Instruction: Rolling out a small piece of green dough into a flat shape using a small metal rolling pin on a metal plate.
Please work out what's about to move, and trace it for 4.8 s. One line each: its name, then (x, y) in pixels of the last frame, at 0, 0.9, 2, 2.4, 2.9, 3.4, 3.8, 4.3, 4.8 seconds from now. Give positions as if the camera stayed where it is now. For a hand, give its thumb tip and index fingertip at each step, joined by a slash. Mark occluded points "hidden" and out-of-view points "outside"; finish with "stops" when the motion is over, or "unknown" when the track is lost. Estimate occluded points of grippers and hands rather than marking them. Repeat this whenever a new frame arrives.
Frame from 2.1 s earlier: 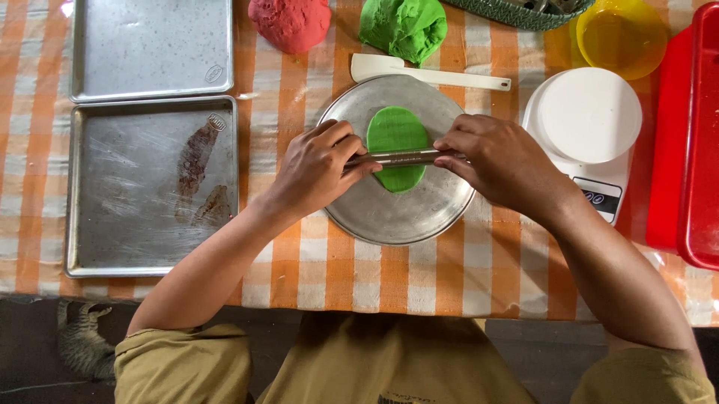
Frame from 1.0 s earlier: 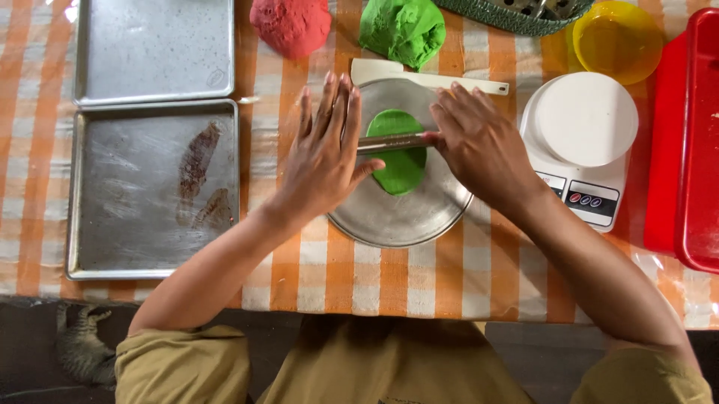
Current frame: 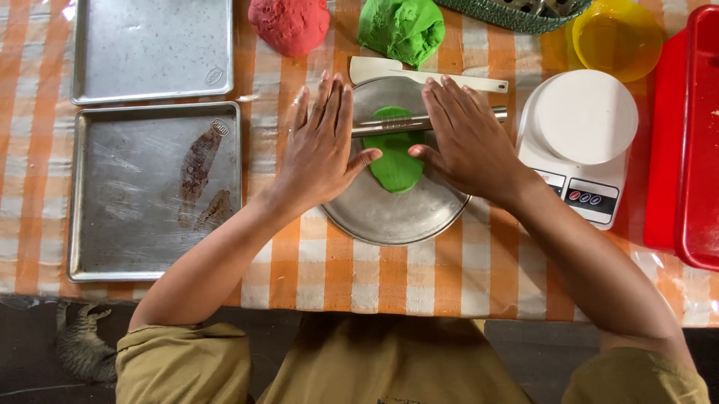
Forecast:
metal rolling pin: (398, 125) (401, 137) (400, 145) (399, 127) (397, 123) (398, 106) (396, 117) (398, 129) (395, 116)
left hand: (383, 154)/(351, 85) (387, 192)/(356, 113) (384, 209)/(354, 131) (382, 169)/(351, 99) (390, 189)/(355, 114) (381, 150)/(352, 80) (385, 171)/(356, 101) (380, 191)/(353, 124) (390, 178)/(353, 106)
right hand: (409, 155)/(424, 89) (408, 183)/(431, 111) (412, 200)/(433, 124) (407, 155)/(423, 85) (413, 177)/(436, 106) (408, 147)/(430, 71) (416, 159)/(431, 96) (417, 184)/(432, 116) (411, 169)/(433, 99)

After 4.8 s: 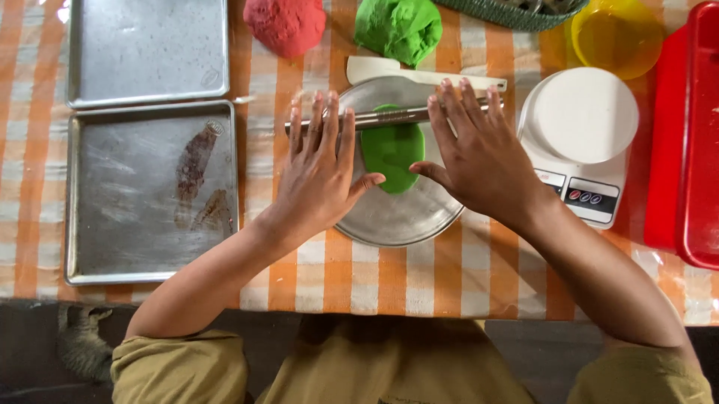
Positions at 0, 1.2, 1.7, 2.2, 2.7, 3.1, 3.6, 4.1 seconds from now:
metal rolling pin: (393, 117) (396, 127) (396, 135) (397, 146) (397, 155) (398, 163) (398, 169) (400, 180)
left hand: (388, 180)/(350, 107) (372, 155)/(345, 129) (379, 176)/(344, 124) (385, 187)/(352, 128) (387, 201)/(350, 143) (388, 195)/(349, 157) (390, 215)/(357, 158) (387, 220)/(358, 180)
right hand: (409, 171)/(431, 100) (422, 178)/(434, 122) (411, 189)/(429, 119) (412, 204)/(429, 126) (416, 215)/(430, 138) (419, 222)/(430, 151) (418, 229)/(428, 153) (416, 246)/(430, 175)

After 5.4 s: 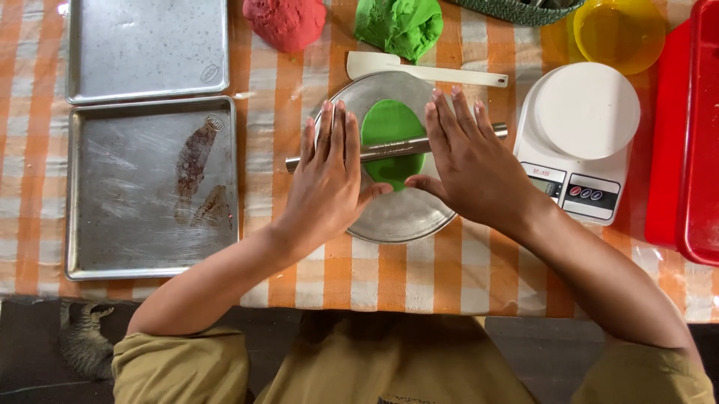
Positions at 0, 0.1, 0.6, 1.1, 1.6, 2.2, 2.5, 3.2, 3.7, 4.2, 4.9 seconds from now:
metal rolling pin: (397, 148) (396, 148) (395, 140) (393, 137) (391, 121) (391, 112) (390, 106) (394, 129) (394, 131) (396, 146) (397, 158)
left hand: (397, 188)/(351, 116) (399, 199)/(353, 124) (398, 197)/(356, 124) (394, 196)/(346, 119) (387, 171)/(345, 102) (385, 171)/(344, 101) (381, 155)/(345, 82) (385, 201)/(346, 140) (388, 185)/(345, 116) (392, 208)/(346, 142) (391, 218)/(349, 151)
right hand: (405, 186)/(428, 108) (411, 194)/(436, 113) (406, 197)/(429, 119) (404, 193)/(425, 115) (401, 171)/(423, 92) (406, 168)/(426, 96) (405, 151)/(423, 81) (413, 198)/(431, 132) (406, 185)/(427, 105) (411, 214)/(431, 135) (415, 218)/(434, 143)

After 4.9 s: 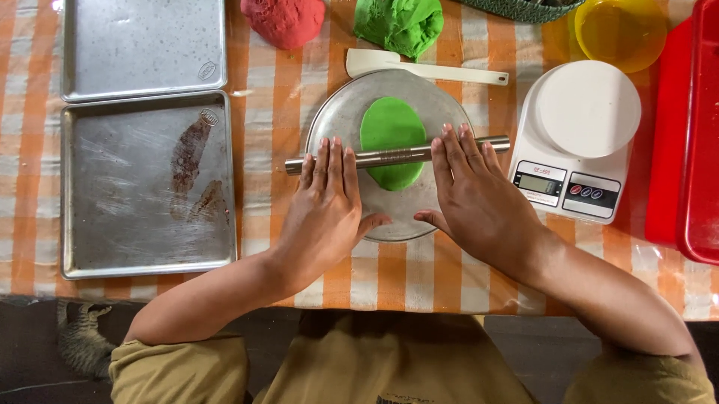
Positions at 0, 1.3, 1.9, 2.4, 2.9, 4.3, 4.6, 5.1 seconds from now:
metal rolling pin: (397, 156) (400, 178) (398, 161) (396, 151) (395, 146) (393, 126) (392, 120) (390, 109)
left hand: (390, 217)/(349, 149) (399, 238)/(355, 187) (400, 221)/(359, 144) (393, 183)/(351, 104) (395, 201)/(350, 122) (393, 180)/(347, 105) (392, 186)/(347, 113) (391, 175)/(344, 104)
right hand: (414, 217)/(434, 141) (418, 244)/(442, 173) (409, 223)/(435, 137) (405, 183)/(437, 103) (404, 211)/(433, 128) (414, 175)/(435, 94) (416, 187)/(435, 109) (412, 175)/(435, 100)

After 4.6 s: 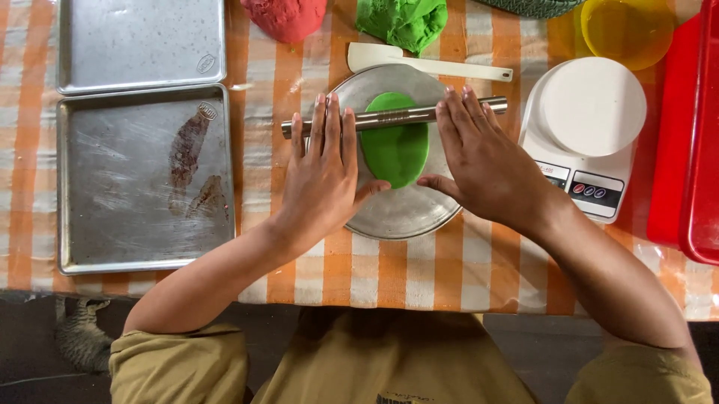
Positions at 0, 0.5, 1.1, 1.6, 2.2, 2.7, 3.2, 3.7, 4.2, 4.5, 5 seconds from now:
metal rolling pin: (394, 117) (392, 106) (391, 95) (393, 103) (393, 116) (396, 129) (396, 131) (397, 142) (399, 149) (398, 155) (399, 159)
left hand: (393, 184)/(348, 109) (392, 173)/(345, 100) (387, 162)/(341, 88) (387, 165)/(343, 98) (388, 169)/(340, 103) (393, 185)/(343, 129) (392, 180)/(348, 114) (398, 195)/(352, 134) (386, 180)/(358, 129) (384, 186)/(362, 143) (343, 175)/(354, 141)
right hand: (417, 185)/(437, 106) (413, 173)/(438, 97) (407, 159)/(430, 87) (416, 161)/(435, 94) (407, 165)/(432, 93) (408, 199)/(435, 117) (406, 184)/(432, 103) (407, 206)/(434, 125) (410, 207)/(431, 118) (410, 217)/(429, 132) (422, 195)/(428, 133)

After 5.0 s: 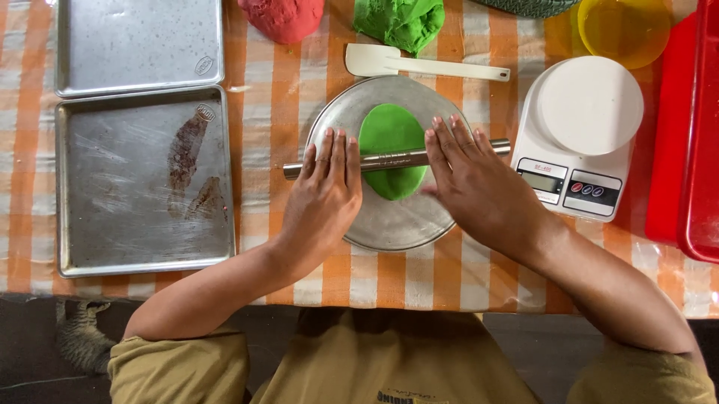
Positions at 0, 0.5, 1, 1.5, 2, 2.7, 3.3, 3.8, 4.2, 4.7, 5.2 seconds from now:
metal rolling pin: (397, 159) (399, 140) (399, 143) (401, 154) (403, 166) (402, 150) (402, 142) (400, 133) (399, 122) (401, 143) (401, 158)
flat oval of green dough: (393, 151) (397, 130) stops
round metal plate: (391, 163) (393, 143) stops
left hand: (341, 176)/(352, 141) (347, 153)/(363, 131) (360, 151)/(357, 127) (368, 168)/(359, 151) (363, 181)/(357, 166) (362, 157)/(354, 146) (358, 156)/(353, 144) (355, 147)/(349, 135) (353, 133)/(349, 116) (357, 154)/(355, 143) (355, 165)/(353, 165)
right hand: (420, 195)/(426, 133) (457, 137)/(447, 126) (436, 144)/(441, 129) (439, 167)/(449, 139) (441, 176)/(450, 148) (438, 154)/(450, 142) (439, 148)/(448, 129) (442, 139)/(453, 123) (440, 121)/(444, 109) (447, 150)/(453, 132) (448, 161)/(454, 152)

